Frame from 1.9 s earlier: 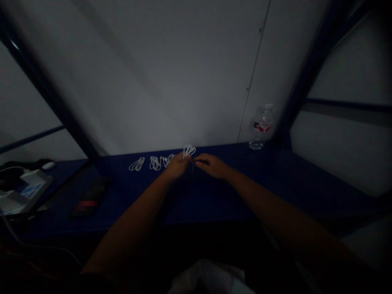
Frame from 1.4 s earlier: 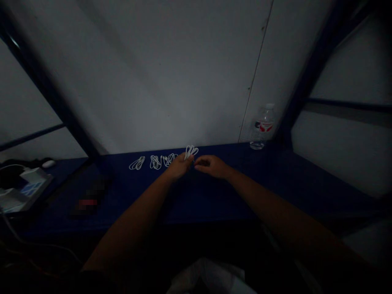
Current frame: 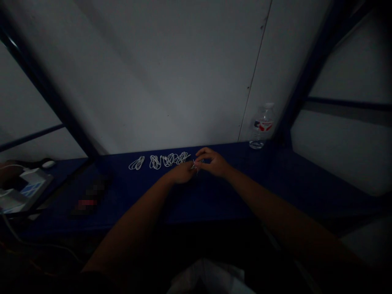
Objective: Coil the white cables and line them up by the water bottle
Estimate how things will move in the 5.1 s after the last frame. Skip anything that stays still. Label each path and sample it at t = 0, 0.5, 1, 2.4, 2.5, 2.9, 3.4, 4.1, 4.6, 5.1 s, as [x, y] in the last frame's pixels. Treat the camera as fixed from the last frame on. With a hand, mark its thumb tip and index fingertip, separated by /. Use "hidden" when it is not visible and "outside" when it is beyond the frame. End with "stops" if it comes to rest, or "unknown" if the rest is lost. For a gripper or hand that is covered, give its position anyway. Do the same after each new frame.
coiled white cable: [195, 165] [200, 169] [199, 167] [194, 159] [192, 159] [192, 158] [190, 155] stops
right hand: [196, 164]/[196, 162] [196, 164]/[195, 162] [200, 176]/[192, 163] [196, 162]/[195, 160] stops

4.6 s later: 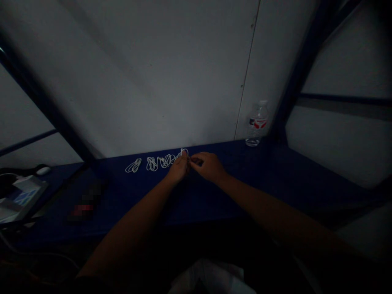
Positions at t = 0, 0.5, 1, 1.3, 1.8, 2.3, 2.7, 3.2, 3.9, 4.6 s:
coiled white cable: [184, 154] [185, 155] [186, 155] [185, 154] [184, 154] [186, 155] [187, 155] [190, 157] [198, 156] [239, 148]
left hand: [185, 150]/[191, 166] [187, 151]/[191, 168] [189, 153]/[192, 168] [188, 151]/[191, 163] [186, 150]/[190, 165] [187, 152]/[191, 168] [189, 152]/[193, 169] [195, 162]/[194, 158] [194, 169]/[202, 167] [167, 154]/[168, 153]
right hand: [191, 162]/[189, 161] [193, 162]/[191, 161] [193, 163]/[193, 164] [194, 161]/[193, 162] [192, 165]/[187, 159] [191, 166]/[189, 165] [193, 162]/[191, 165] [194, 161]/[194, 162] [202, 155]/[200, 157] [242, 147]/[242, 147]

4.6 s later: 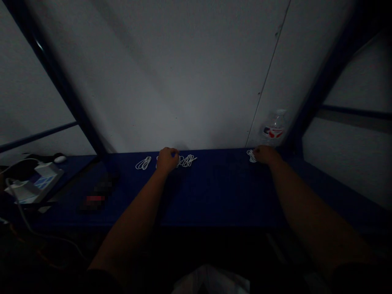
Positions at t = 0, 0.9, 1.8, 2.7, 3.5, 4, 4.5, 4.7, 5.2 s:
coiled white cable: [188, 161] [199, 165] [203, 173] [203, 176] [211, 171] [215, 168] [205, 164] [207, 163] [202, 160]
left hand: [178, 154]/[179, 152] [192, 166]/[195, 163] [200, 177]/[202, 169] [208, 181]/[207, 185] [215, 196]/[218, 192] [216, 176]/[215, 166] [205, 167]/[205, 168] [207, 168]/[207, 170] unknown
right hand: [255, 154]/[254, 155] [206, 177]/[200, 173] [203, 178]/[205, 175] [207, 174]/[203, 171] [203, 183]/[207, 180] [208, 161]/[208, 156] [263, 165]/[262, 164] [261, 170]/[257, 167] [266, 142]/[266, 140]

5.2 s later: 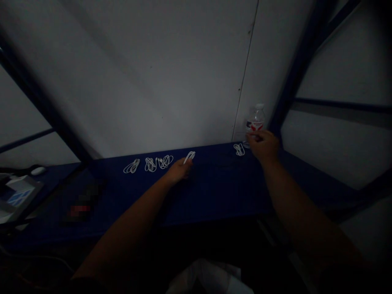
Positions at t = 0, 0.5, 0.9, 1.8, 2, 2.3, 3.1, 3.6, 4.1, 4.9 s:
coiled white cable: [187, 159] [182, 156] [178, 153] [187, 159] [186, 158] [184, 157] [184, 157] [186, 158] [189, 155] [190, 164]
right hand: [247, 136]/[248, 135] [192, 155]/[192, 155] [199, 156]/[200, 156] [200, 154]/[201, 155] [200, 155]/[202, 156] [206, 148]/[206, 148] [201, 156]/[202, 157] [194, 158]/[192, 155] [191, 167]/[187, 161] [189, 170]/[184, 158]

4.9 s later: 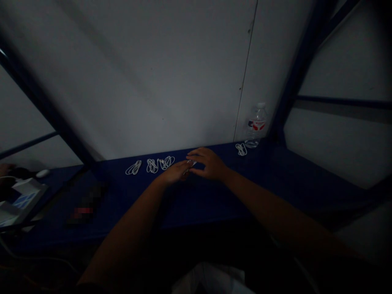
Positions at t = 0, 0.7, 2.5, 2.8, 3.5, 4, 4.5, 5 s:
right hand: [191, 171]/[186, 159] [194, 170]/[186, 158] [193, 173]/[188, 161] [193, 171]/[188, 160] [194, 171]/[188, 162] [193, 171]/[188, 163] [193, 170]/[191, 167] [193, 170]/[192, 165]

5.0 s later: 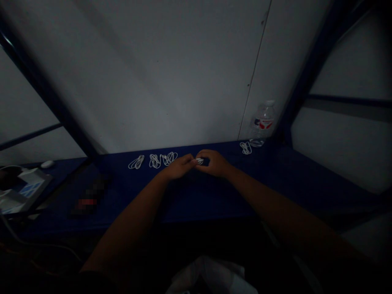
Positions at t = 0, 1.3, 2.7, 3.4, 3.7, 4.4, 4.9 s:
coiled white cable: [198, 162] [195, 161] [192, 158] [191, 159] [190, 160] [192, 162] [194, 161]
left hand: [198, 162]/[194, 166] [194, 157]/[192, 162] [191, 151]/[194, 163] [190, 149]/[194, 164] [189, 150]/[194, 165] [195, 153]/[196, 169] [197, 157]/[201, 164]

